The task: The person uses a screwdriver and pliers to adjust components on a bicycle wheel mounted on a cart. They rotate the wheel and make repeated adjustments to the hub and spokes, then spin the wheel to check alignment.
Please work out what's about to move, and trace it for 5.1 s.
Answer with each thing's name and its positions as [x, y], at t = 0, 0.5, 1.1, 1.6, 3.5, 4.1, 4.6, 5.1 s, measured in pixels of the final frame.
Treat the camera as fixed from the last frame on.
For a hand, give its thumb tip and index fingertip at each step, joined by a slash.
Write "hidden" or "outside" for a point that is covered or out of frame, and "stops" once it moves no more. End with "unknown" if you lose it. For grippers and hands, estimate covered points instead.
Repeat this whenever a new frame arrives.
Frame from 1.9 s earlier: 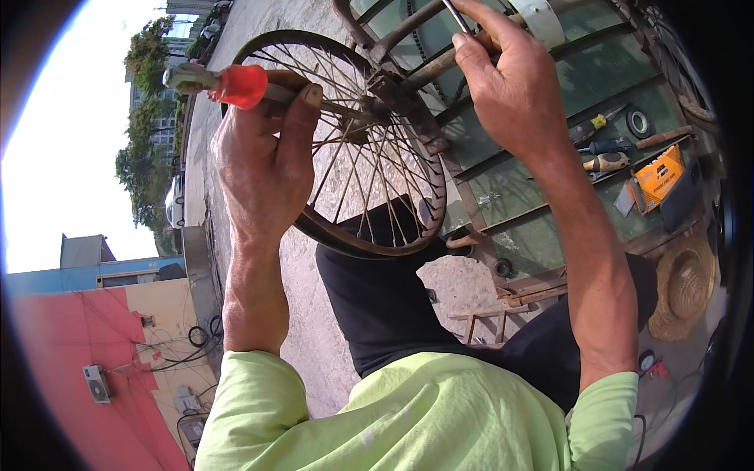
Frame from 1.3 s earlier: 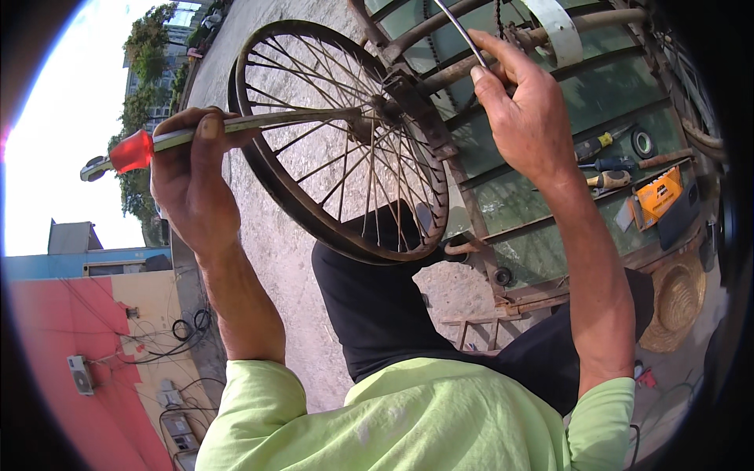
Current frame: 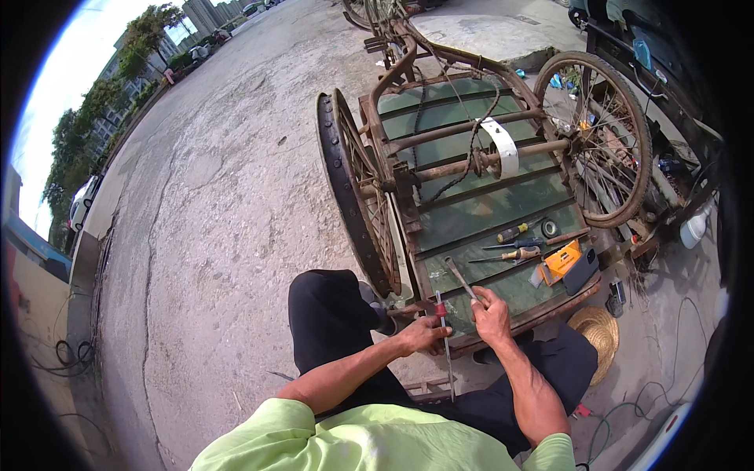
long red-handled screwdriver: [445, 336] [464, 278] [466, 282] stops
metal wrench: [465, 286] [473, 293] [477, 286] [475, 290] [481, 296] stops
left hand: [450, 329]/[447, 331] [465, 278]/[460, 273] [401, 314]/[401, 308] [380, 245]/[384, 246] [386, 236]/[393, 250] [385, 234]/[391, 249] [368, 232]/[378, 252] [364, 233]/[377, 251]
right hand: [470, 300]/[471, 289] [467, 309]/[476, 289] [477, 316]/[486, 293] [465, 319]/[471, 301] [443, 335]/[442, 330] [443, 335]/[441, 328] [443, 333]/[442, 326] [473, 316]/[478, 303]

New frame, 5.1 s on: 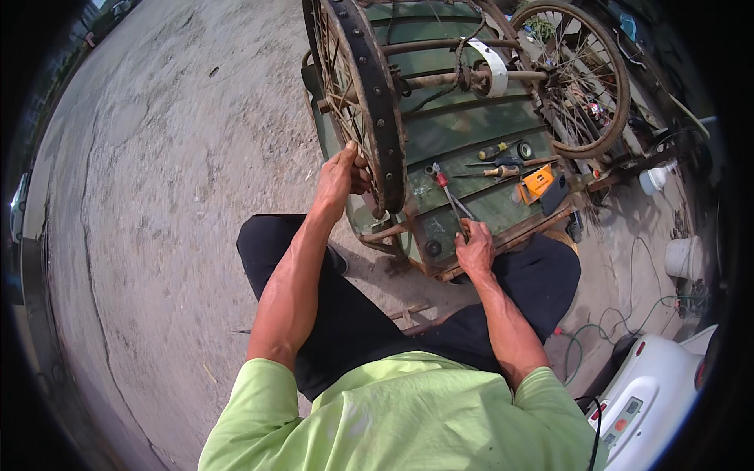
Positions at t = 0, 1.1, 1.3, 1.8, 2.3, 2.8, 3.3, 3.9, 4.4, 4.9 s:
long red-handled screwdriver: [452, 203] [504, 201] [517, 195] [478, 181] [436, 181] [437, 181] [439, 188] stops
metal wrench: [467, 213] [496, 187] [509, 184] stops
tireless spoked wheel: [357, 100] [351, 101] [357, 95] [355, 94] [343, 102] [340, 102] [337, 102] stops
left hand: [349, 142]/[362, 165] [338, 140]/[355, 158] [339, 138]/[358, 154] [336, 137]/[355, 149] [323, 147]/[341, 144] [316, 154]/[334, 149] [307, 161]/[325, 156] [320, 164]/[334, 166] [324, 159]/[334, 169] [333, 164]/[345, 172]
right hand: [460, 235]/[464, 221] [496, 204]/[500, 203] [505, 195]/[503, 193] [470, 178]/[468, 176] [432, 184]/[428, 187] [419, 191]/[421, 181] [419, 198]/[422, 190] stops

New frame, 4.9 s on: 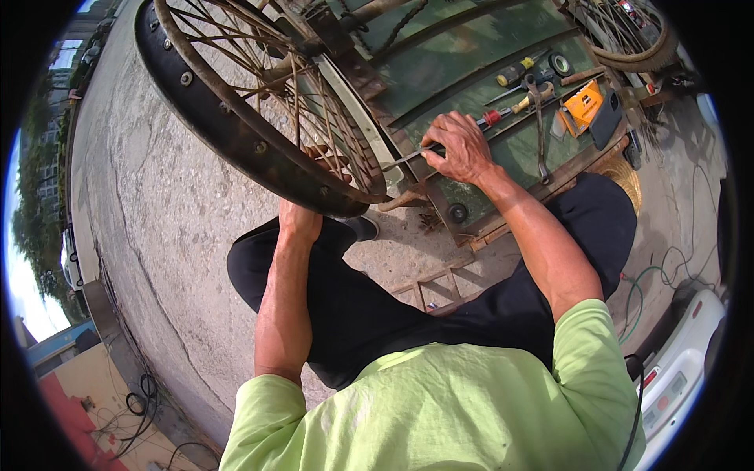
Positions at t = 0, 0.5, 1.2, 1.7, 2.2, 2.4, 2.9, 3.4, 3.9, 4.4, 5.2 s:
left hand: [297, 154]/[323, 150] [280, 156]/[312, 148] [270, 159]/[286, 148] [302, 157]/[316, 152] [318, 155]/[331, 154] [319, 156]/[335, 158] [352, 168]/[355, 161] [351, 163]/[365, 161] [333, 155]/[361, 167] stops

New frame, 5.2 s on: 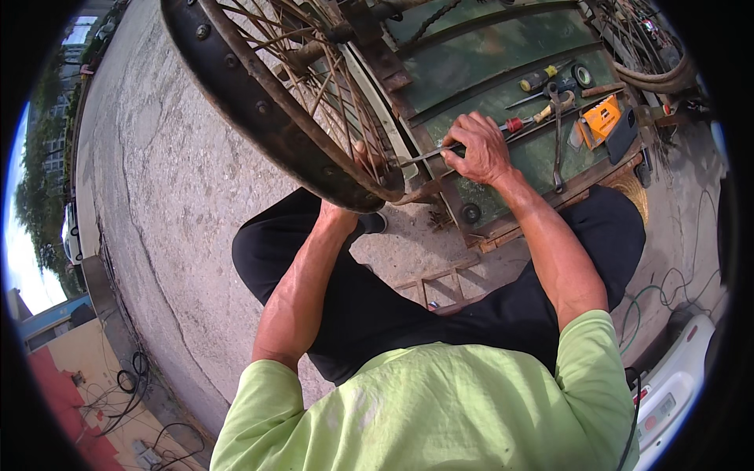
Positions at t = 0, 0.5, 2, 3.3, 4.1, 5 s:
left hand: [355, 148]/[379, 161] [359, 151]/[377, 167] [262, 139]/[300, 131] [312, 137]/[345, 136] [269, 124]/[315, 122] [205, 91]/[234, 74]

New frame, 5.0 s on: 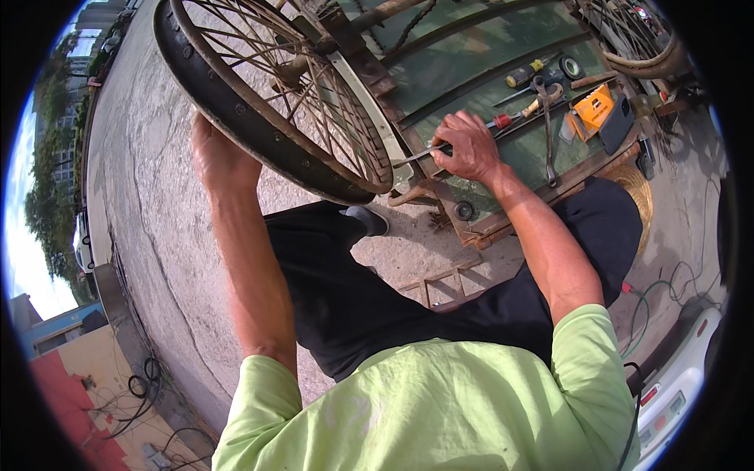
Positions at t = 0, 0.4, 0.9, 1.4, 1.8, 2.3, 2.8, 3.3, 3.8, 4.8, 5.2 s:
left hand: [206, 105]/[231, 88] [318, 160]/[339, 156] [313, 156]/[343, 157] [252, 145]/[294, 132] [294, 157]/[313, 153] [336, 158]/[354, 161] [309, 161]/[338, 158] [239, 160]/[271, 136] [307, 160]/[323, 160] [328, 164]/[352, 167] [331, 170]/[345, 163]

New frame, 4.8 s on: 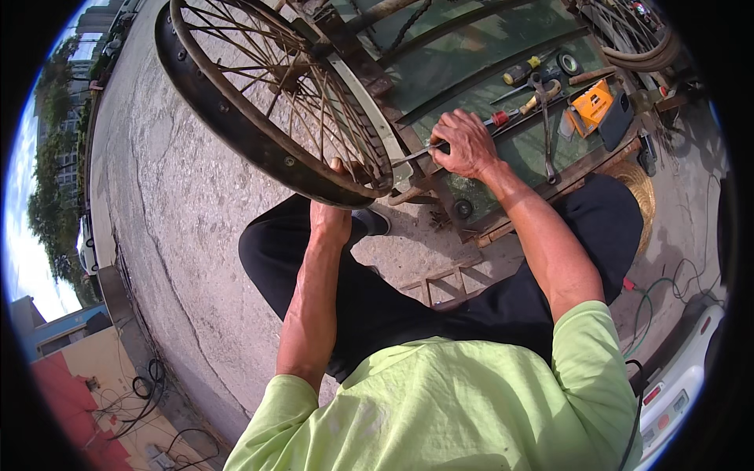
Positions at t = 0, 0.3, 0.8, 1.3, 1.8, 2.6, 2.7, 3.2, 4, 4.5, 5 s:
long red-handled screwdriver: [459, 137] [460, 137] [461, 138] [460, 137] [459, 138] [460, 137] [459, 137] [460, 137] [459, 137] [459, 136] [438, 160]
left hand: [328, 165]/[351, 167] [329, 170]/[344, 163] [316, 174]/[339, 164] [277, 168]/[312, 157] [279, 169]/[307, 156] [335, 172]/[352, 170] [337, 174]/[356, 170] [353, 162]/[367, 159] [332, 173]/[349, 176] [313, 168]/[327, 166] [332, 147]/[364, 149]
right hand: [436, 153]/[441, 140] [436, 153]/[440, 140] [436, 153]/[439, 139] [436, 151]/[441, 141] [436, 152]/[441, 140] [436, 151]/[441, 141] [436, 151]/[440, 141] [436, 151]/[440, 140] [434, 151]/[440, 141] [436, 152]/[440, 140] [350, 160]/[353, 136]

